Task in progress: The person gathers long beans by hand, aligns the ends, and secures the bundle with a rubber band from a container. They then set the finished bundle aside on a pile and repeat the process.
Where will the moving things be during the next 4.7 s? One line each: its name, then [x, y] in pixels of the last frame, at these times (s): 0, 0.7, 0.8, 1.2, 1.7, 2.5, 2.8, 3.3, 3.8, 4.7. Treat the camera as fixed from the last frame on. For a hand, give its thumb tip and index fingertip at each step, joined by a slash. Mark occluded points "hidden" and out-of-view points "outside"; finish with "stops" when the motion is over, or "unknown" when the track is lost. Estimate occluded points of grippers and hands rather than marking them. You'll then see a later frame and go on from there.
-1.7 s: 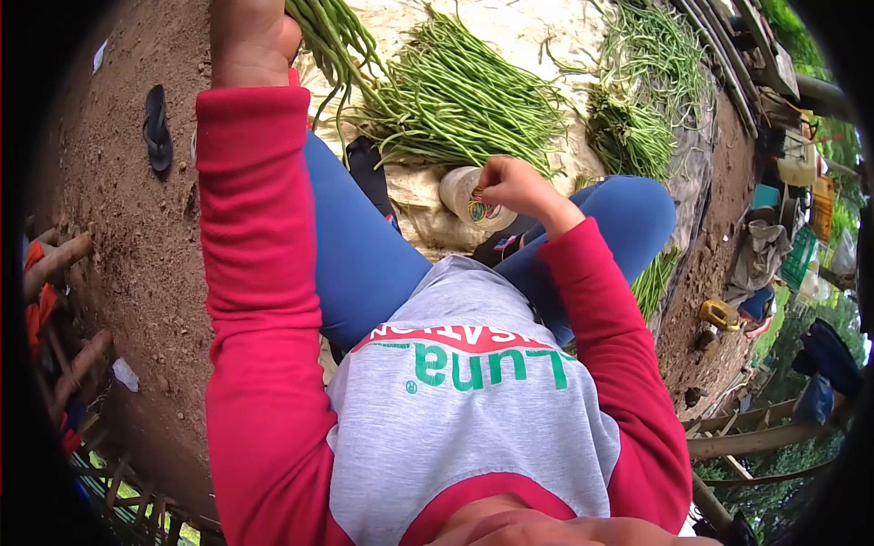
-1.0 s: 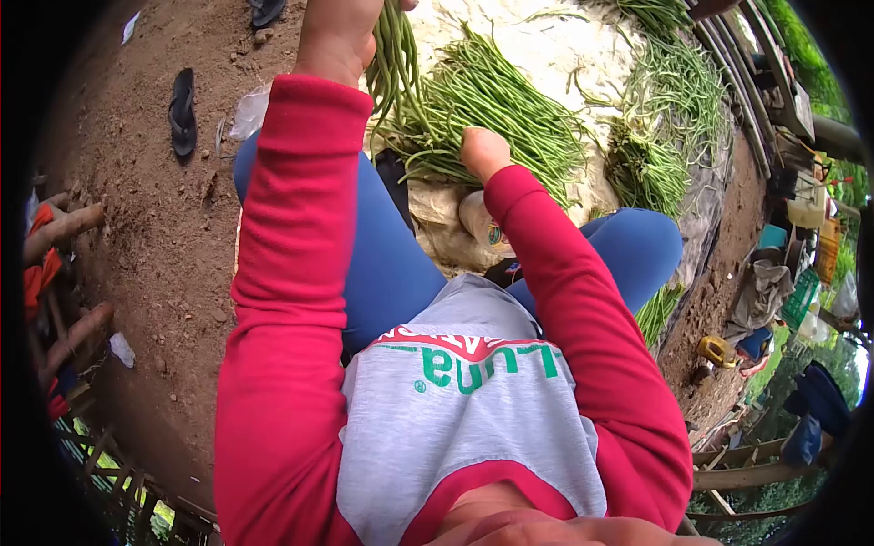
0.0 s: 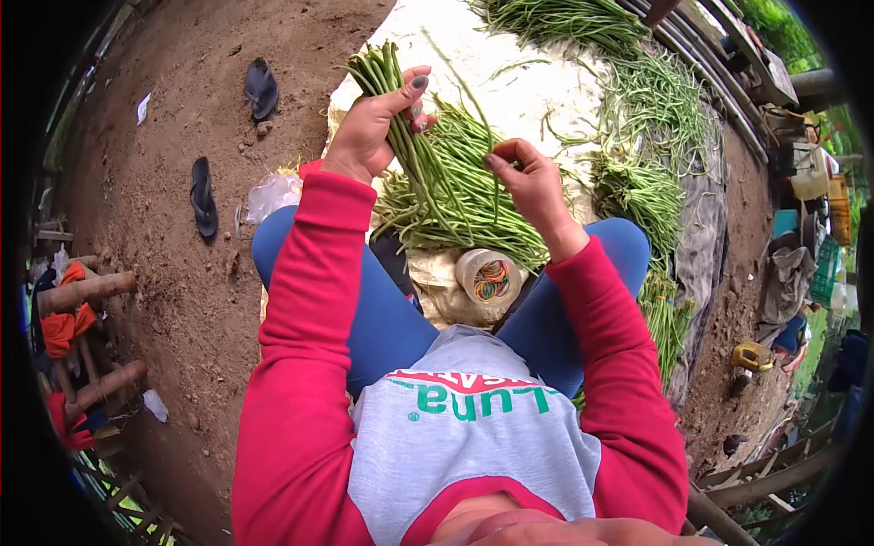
bundle of long green beans: [407, 134] [442, 136] [444, 150] [499, 173] [476, 183] [492, 143] [452, 172] [457, 179] [466, 171] [506, 201]
thin rubber band: hidden hidden hidden hidden hidden [509, 123] [470, 150] [505, 145] [507, 146] hidden
left hand: [416, 76]/[429, 75] [460, 89]/[462, 104] [474, 107]/[467, 118] [504, 191]/[504, 175] [470, 187]/[473, 174] [496, 171]/[500, 142] [480, 146]/[484, 120] [497, 119]/[508, 155] [504, 149]/[501, 143] [525, 221]/[523, 217]
right hand: [489, 159]/[492, 156] [505, 170]/[505, 142] [523, 161]/[532, 120] [498, 197]/[516, 90] [493, 205]/[500, 117] [516, 129]/[530, 85] [469, 208]/[456, 143] [526, 142]/[526, 115] [538, 165]/[538, 125] [516, 191]/[507, 158]

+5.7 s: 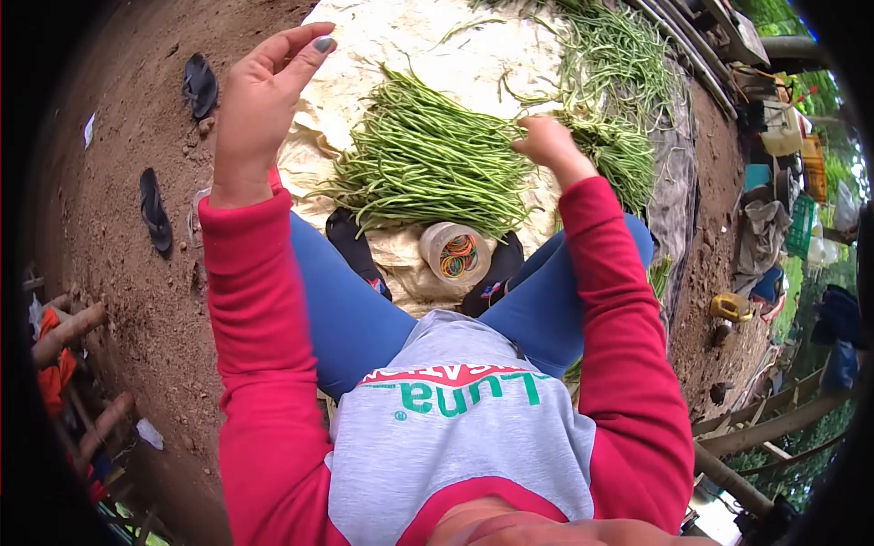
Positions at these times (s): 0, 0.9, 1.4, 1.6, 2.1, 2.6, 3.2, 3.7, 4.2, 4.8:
bundle of long green beans: hidden hidden [456, 108] [474, 103] [497, 96] [444, 92] [498, 112] [497, 104] [529, 91] [506, 97]
left hand: [327, 43]/[332, 30] [384, 27]/[382, 15] [377, 37]/[371, 26] [375, 49]/[371, 36] [478, 163]/[444, 158] [469, 84]/[466, 83] [509, 128]/[475, 75] [474, 82]/[470, 79] [538, 114]/[523, 114] [497, 65]/[487, 52]
right hand: [519, 142]/[526, 121] [451, 129]/[453, 118] [465, 126]/[468, 109] [474, 122]/[479, 108] [497, 123]/[503, 103] [481, 134]/[489, 99] [499, 79]/[497, 72] [501, 79]/[494, 72] [509, 79]/[498, 78] [505, 71]/[502, 62]

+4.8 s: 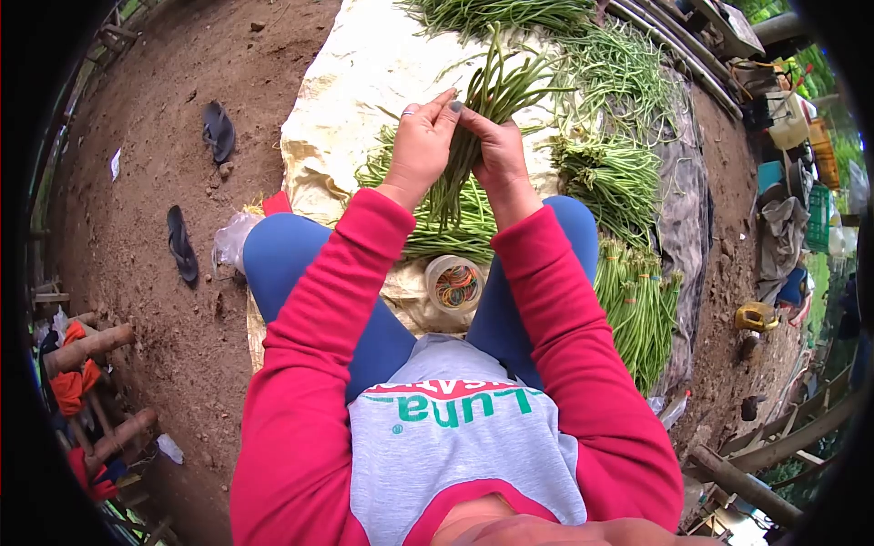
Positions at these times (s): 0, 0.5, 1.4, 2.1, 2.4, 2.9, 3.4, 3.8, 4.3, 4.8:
bundle of long green beans: [470, 132] [476, 138] [462, 135] [463, 136] [473, 137] [459, 139] [469, 136] [462, 136] [459, 146] [441, 142]
left hand: [455, 104]/[450, 92] [403, 96]/[404, 97] [433, 102]/[438, 101] [455, 124]/[460, 127] [422, 95]/[429, 105] [419, 86]/[427, 86] [428, 92]/[427, 101] [437, 95]/[438, 92] [408, 82]/[425, 91] [432, 96]/[439, 104]
right hand: [464, 108]/[463, 100] [483, 103]/[474, 103] [450, 117]/[449, 112] [465, 113]/[452, 110] [472, 107]/[461, 106] [446, 125]/[441, 119] [457, 116]/[455, 109] [449, 122]/[444, 120] [471, 107]/[456, 113] [438, 131]/[430, 140]

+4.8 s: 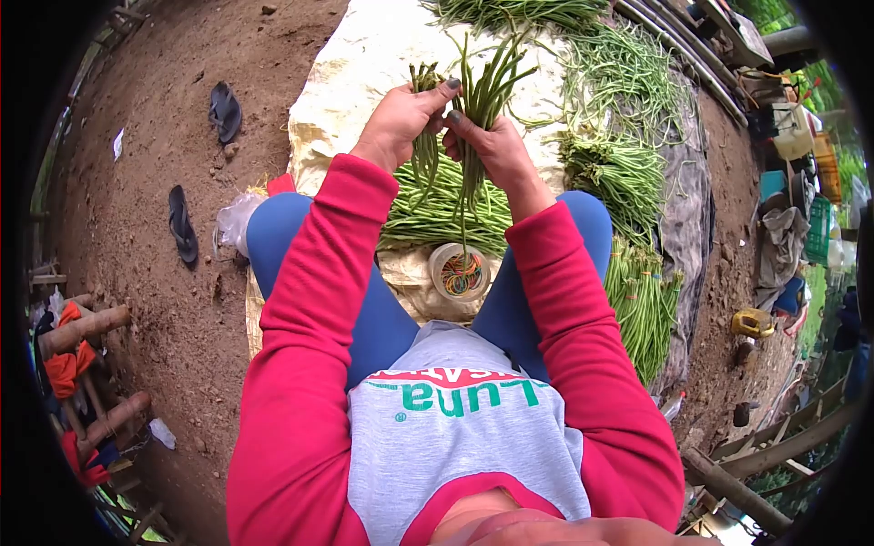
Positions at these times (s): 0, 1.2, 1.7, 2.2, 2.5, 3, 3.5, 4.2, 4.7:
bundle of long green beans: [457, 126] [429, 123] [421, 117] [414, 122] [426, 123] [413, 128] [316, 103] [409, 126] [413, 162]
single long green bean: hidden hidden hidden hidden [509, 88] [483, 94] [539, 70] hidden hidden
left hand: [451, 80]/[457, 88] [455, 76]/[453, 75] [417, 53]/[425, 67] [429, 60]/[441, 76] [439, 67]/[447, 65] [447, 80]/[444, 91] [285, 48]/[300, 43] [446, 113]/[445, 117] [457, 126]/[457, 118]
right hand: [455, 115]/[446, 124] [464, 109]/[454, 111] [459, 115]/[452, 116] [461, 109]/[453, 117] [475, 100]/[472, 116] [461, 108]/[458, 122] [524, 89]/[530, 99] [412, 4]/outside [353, 101]/[361, 41]

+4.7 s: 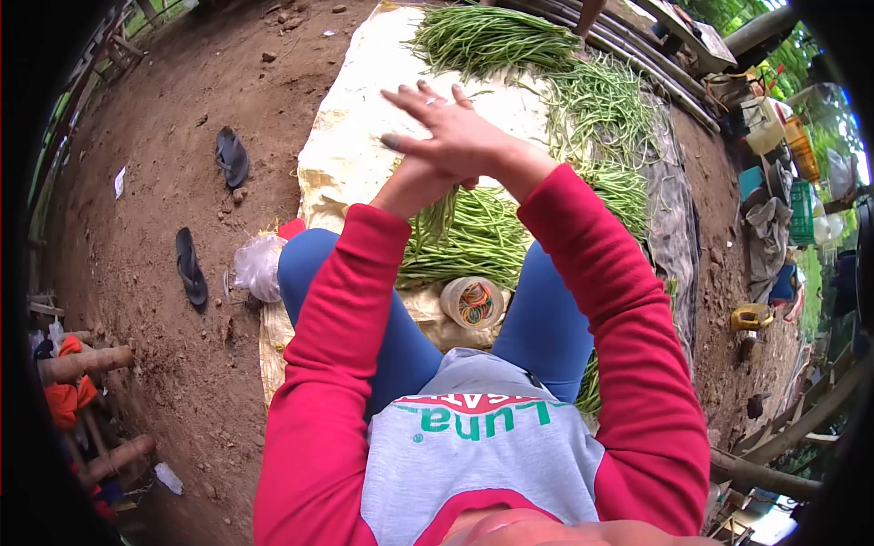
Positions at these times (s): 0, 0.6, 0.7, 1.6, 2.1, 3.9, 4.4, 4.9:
bundle of long green beans: [437, 198] [451, 184] [450, 194] [410, 207] [432, 206] [458, 216] [448, 208] [421, 202]
thin rubber band: hidden hidden hidden hidden [483, 230] hidden [481, 168] [428, 184]
left hand: [474, 164]/[472, 158] [481, 179]/[487, 168] [485, 182]/[490, 174] [451, 145]/[445, 160] [473, 172]/[460, 184] [464, 173]/[478, 171] [474, 154]/[489, 170] [462, 165]/[455, 155]
right hand: [395, 142]/[393, 90] [430, 220]/[428, 209] [428, 228]/[424, 204] [471, 312]/[468, 308] [500, 243]/[481, 207] [415, 242]/[384, 182] [493, 157]/[483, 143] [452, 218]/[438, 164]

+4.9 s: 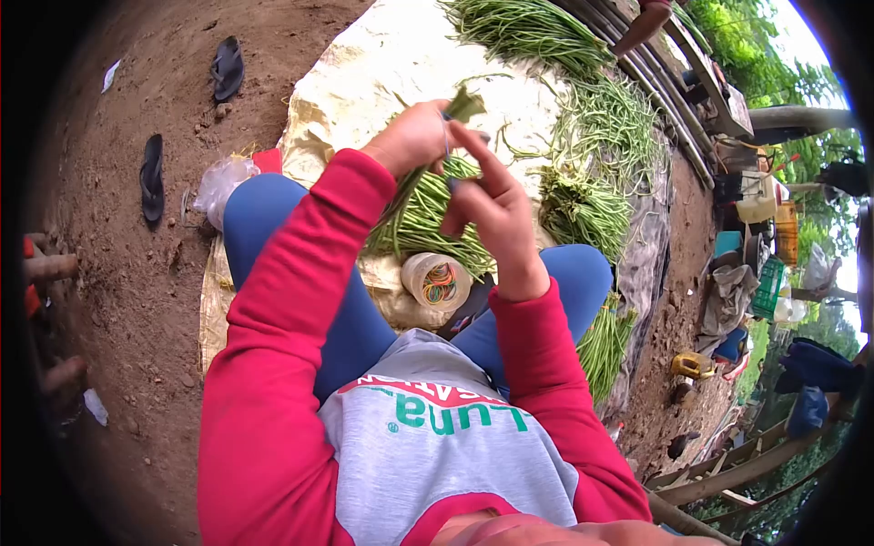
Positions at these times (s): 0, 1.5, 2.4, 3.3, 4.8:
bundle of long green beans: [423, 164] [636, 239] hidden hidden hidden
left hand: [482, 138]/[474, 126] [424, 90]/[415, 67] [439, 70]/[440, 55] [418, 121]/[405, 114] [497, 170]/[503, 164]
right hand: [461, 192]/[464, 129] [638, 199]/[651, 186] [437, 177]/[445, 155] [479, 164]/[480, 153] [495, 139]/[481, 129]

